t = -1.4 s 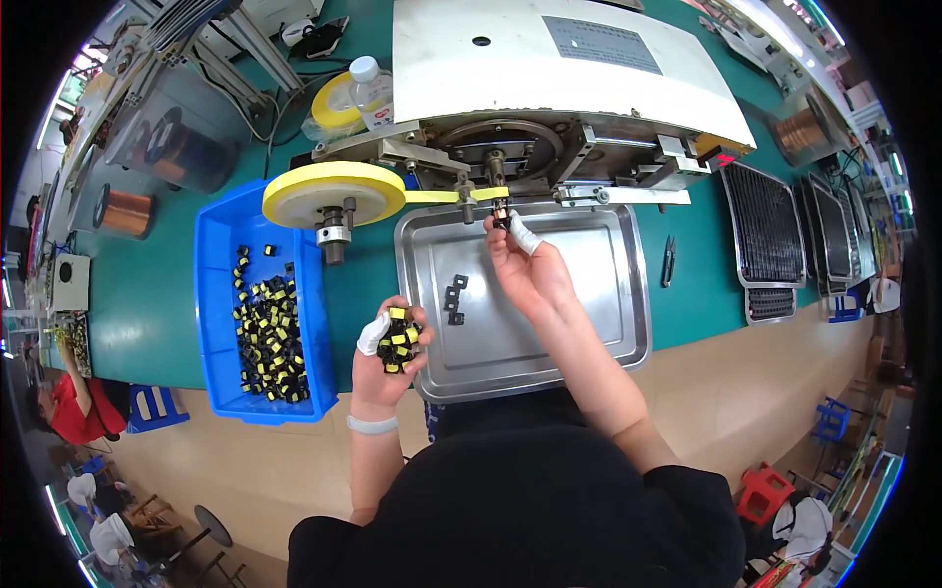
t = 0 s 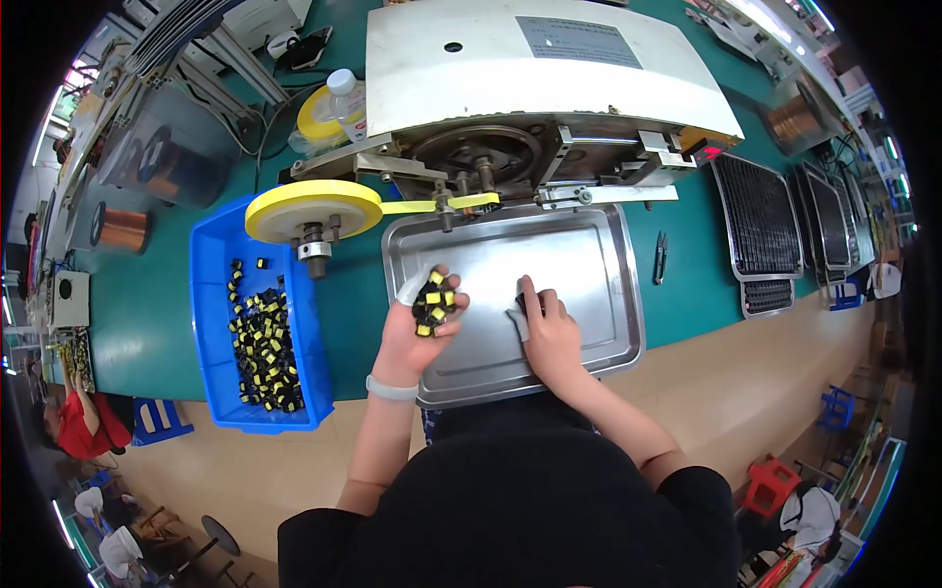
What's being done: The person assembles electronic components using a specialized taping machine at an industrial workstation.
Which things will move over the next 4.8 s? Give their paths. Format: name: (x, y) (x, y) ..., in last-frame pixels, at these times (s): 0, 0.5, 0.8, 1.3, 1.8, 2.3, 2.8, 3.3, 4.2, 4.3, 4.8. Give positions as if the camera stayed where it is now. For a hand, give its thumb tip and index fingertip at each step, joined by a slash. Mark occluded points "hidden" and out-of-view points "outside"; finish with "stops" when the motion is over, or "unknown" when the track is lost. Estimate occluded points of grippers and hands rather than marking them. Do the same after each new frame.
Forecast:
large handful of yellow-taped components: (433, 303) (476, 263) (478, 267) (422, 332) (431, 318) (475, 264) (471, 291) (249, 375) hidden hidden hidden
bunch of black components: (528, 303) (553, 301) (554, 270) (493, 241) (504, 238) (553, 287) (565, 273) (496, 234) (517, 263) (529, 260) (514, 241)
left hand: (419, 274)/(439, 273) (460, 227)/(485, 222) (461, 235)/(489, 233) (401, 300)/(427, 303) (408, 287)/(429, 286) (457, 233)/(481, 226) (449, 255)/(472, 258) (221, 359)/(226, 343) (430, 259)/(452, 248) (448, 229)/(469, 225) (454, 264)/(472, 252)
right hand: (540, 324)/(528, 284) (543, 303)/(551, 288) (538, 279)/(552, 262) (476, 241)/(490, 223) (483, 237)/(495, 224) (555, 268)/(540, 264) (542, 268)/(546, 262) (459, 233)/(485, 224) (530, 266)/(522, 252) (539, 266)/(533, 251) (510, 248)/(509, 233)

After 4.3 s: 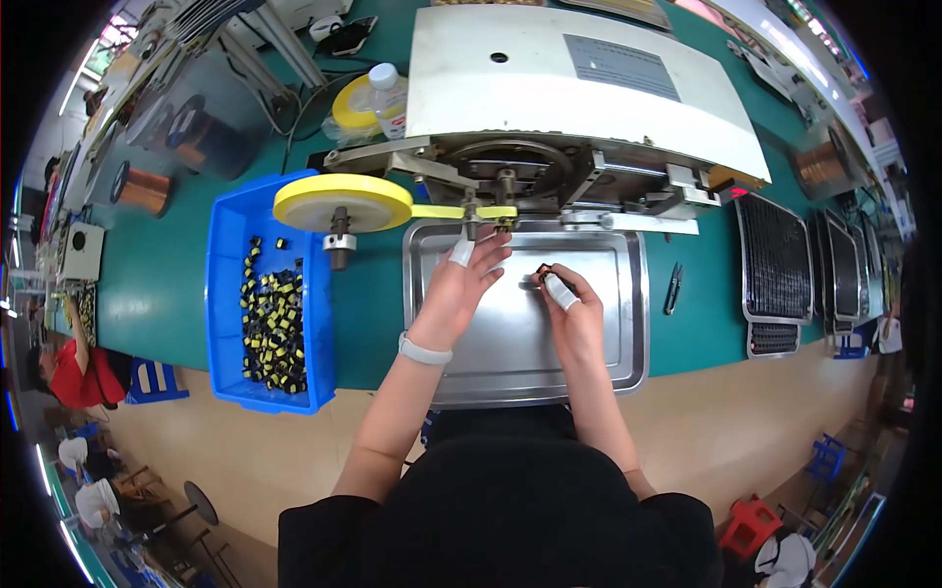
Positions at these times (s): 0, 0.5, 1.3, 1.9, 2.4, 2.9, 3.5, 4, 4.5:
bunch of black components: (546, 276) (535, 259) (532, 268) (560, 309) (528, 257) (507, 235) hidden hidden hidden
few yellow-taped components: hidden (491, 278) (460, 298) (508, 256) (468, 299) (417, 310) (426, 312) (499, 245) (499, 237)
left hand: (470, 235)/(491, 233) (472, 271)/(490, 261) (443, 286)/(464, 279) (491, 230)/(516, 232) (455, 281)/(472, 284) (401, 292)/(414, 296) (413, 290)/(428, 292) (484, 223)/(503, 226) (486, 218)/(506, 217)
right hand: (554, 283)/(551, 267) (529, 262)/(530, 247) (518, 265)/(523, 244) (547, 315)/(551, 295) (514, 266)/(531, 248) (491, 244)/(511, 232) (471, 464)/(458, 457) outside outside

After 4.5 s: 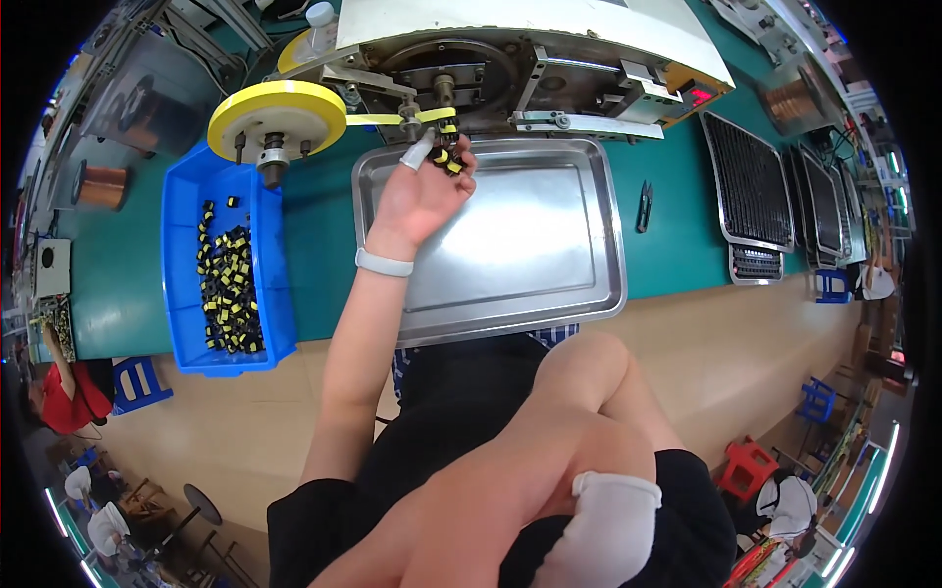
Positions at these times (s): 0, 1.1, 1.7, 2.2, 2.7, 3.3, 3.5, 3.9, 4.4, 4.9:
empty steel tray: (490, 238) (483, 233) (539, 284) (540, 58) hidden hidden outside stops
steel tray full of black components: (749, 182) (749, 182) (749, 182) (749, 182) (749, 182) (749, 182) (749, 182) (744, 185) (717, 221) (693, 260)
left hand: (430, 138)/(452, 134) (239, 274)/(235, 256) (432, 318)/(427, 302) (265, 223)/(295, 158) unknown
right hand: (510, 574)/(441, 571) (624, 278)/(641, 255) (667, 363)/(673, 344) (759, 405)/(759, 371) (747, 318)/(735, 304) (721, 284)/(714, 279) (718, 252)/(706, 246) (716, 232)/(713, 235) (707, 302)/(683, 300) (747, 318)/(731, 302)

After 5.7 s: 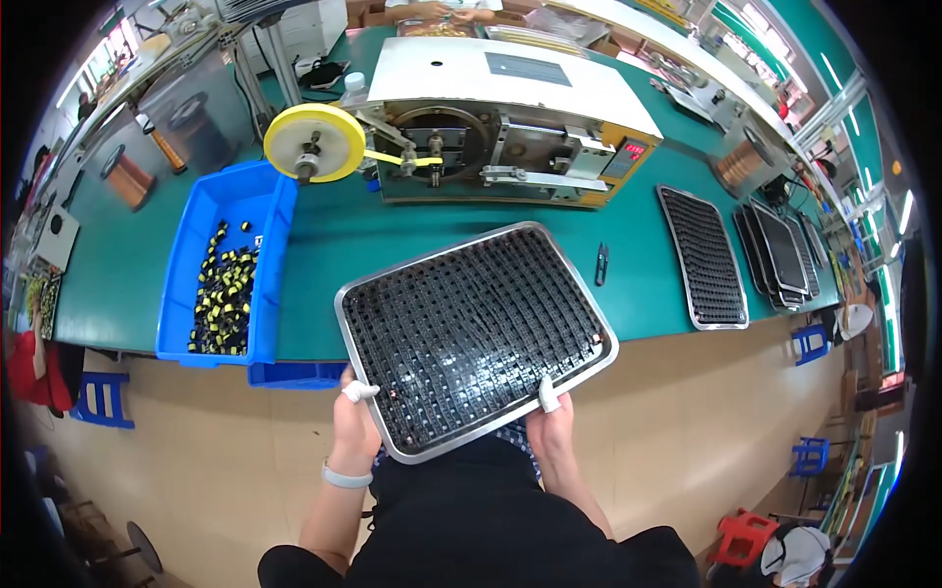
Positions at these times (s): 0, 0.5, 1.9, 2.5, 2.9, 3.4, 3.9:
steel tray full of black components: (474, 338) (464, 298) (455, 268) stops
left hand: (367, 384)/(362, 356) (342, 298)/(329, 280) (369, 272)/(358, 241) (384, 315)/(375, 277) (383, 317)/(373, 280) (364, 293)/(365, 272) (358, 291)/(361, 272)
right hand: (549, 380)/(543, 365) (520, 364)/(504, 361) (518, 259)/(541, 224) (541, 309)/(557, 274) (557, 289)/(558, 267) (554, 254)/(549, 237) (541, 248)/(538, 235)

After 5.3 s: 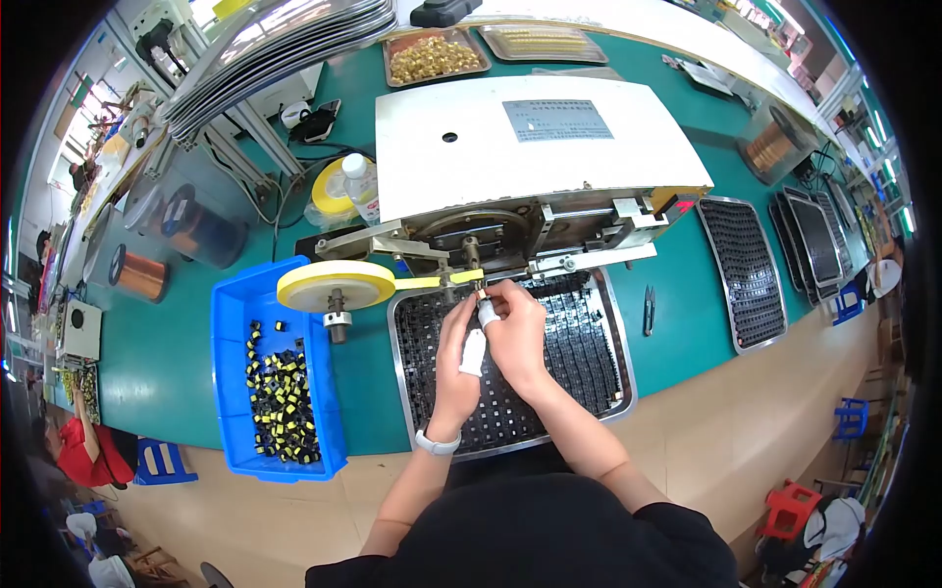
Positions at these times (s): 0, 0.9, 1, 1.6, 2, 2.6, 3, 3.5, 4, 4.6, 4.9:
bunch of black components: (487, 298) (500, 346) (507, 345) (534, 326) (492, 302) (497, 297) (505, 314) (528, 317) (482, 294) hidden hidden
few yellow-taped components: hidden hidden hidden hidden (462, 341) (440, 360) (447, 342) (478, 296) (433, 364) (436, 362) (454, 328)
left hand: (480, 336)/(475, 298) (448, 324)/(453, 302) (440, 324)/(448, 304) (458, 292)/(475, 284) (451, 341)/(466, 331) (426, 357)/(441, 350) (433, 340)/(452, 330) (462, 288)/(482, 286) (418, 356)/(437, 354) (420, 339)/(434, 352) (443, 308)/(462, 306)
right hand: (488, 305)/(488, 293) (507, 332)/(500, 325) (517, 332)/(508, 327) (540, 328)/(535, 314) (499, 310)/(496, 297) (480, 298)/(487, 286) (499, 323)/(499, 305) (518, 327)/(526, 315) (467, 305)/(489, 301) (564, 334)/(567, 308) (623, 329)/(606, 300)

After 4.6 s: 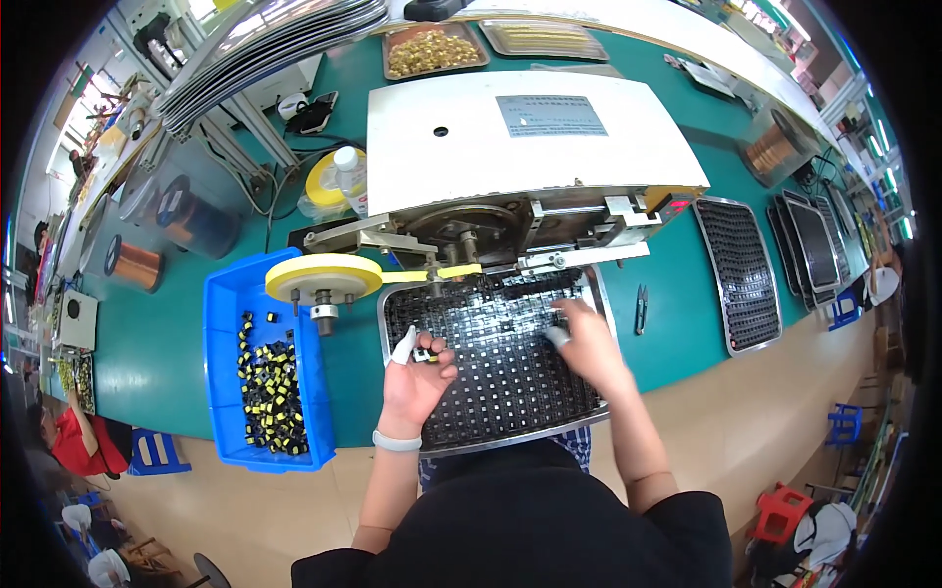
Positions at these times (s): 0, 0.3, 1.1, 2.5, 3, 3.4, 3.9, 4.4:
few yellow-taped components: (425, 354) (445, 321) (454, 347) (439, 350) (472, 304) (424, 362) (415, 368) (450, 330)
bunch of black components: hidden hidden (541, 311) (507, 320) (532, 310) (479, 292) (486, 299) (533, 329)
left hand: (410, 331)/(424, 344) (434, 300)/(453, 299) (443, 335)/(468, 321) (423, 318)/(439, 317) (459, 286)/(479, 278) (406, 333)/(422, 342) (397, 338)/(406, 353) (438, 300)/(461, 290)
right hand: (556, 330)/(559, 305) (616, 327)/(600, 297) (547, 323)/(540, 295) (505, 333)/(506, 312) (531, 321)/(534, 305) (483, 307)/(478, 286) (480, 302)/(480, 276) (535, 335)/(533, 323)

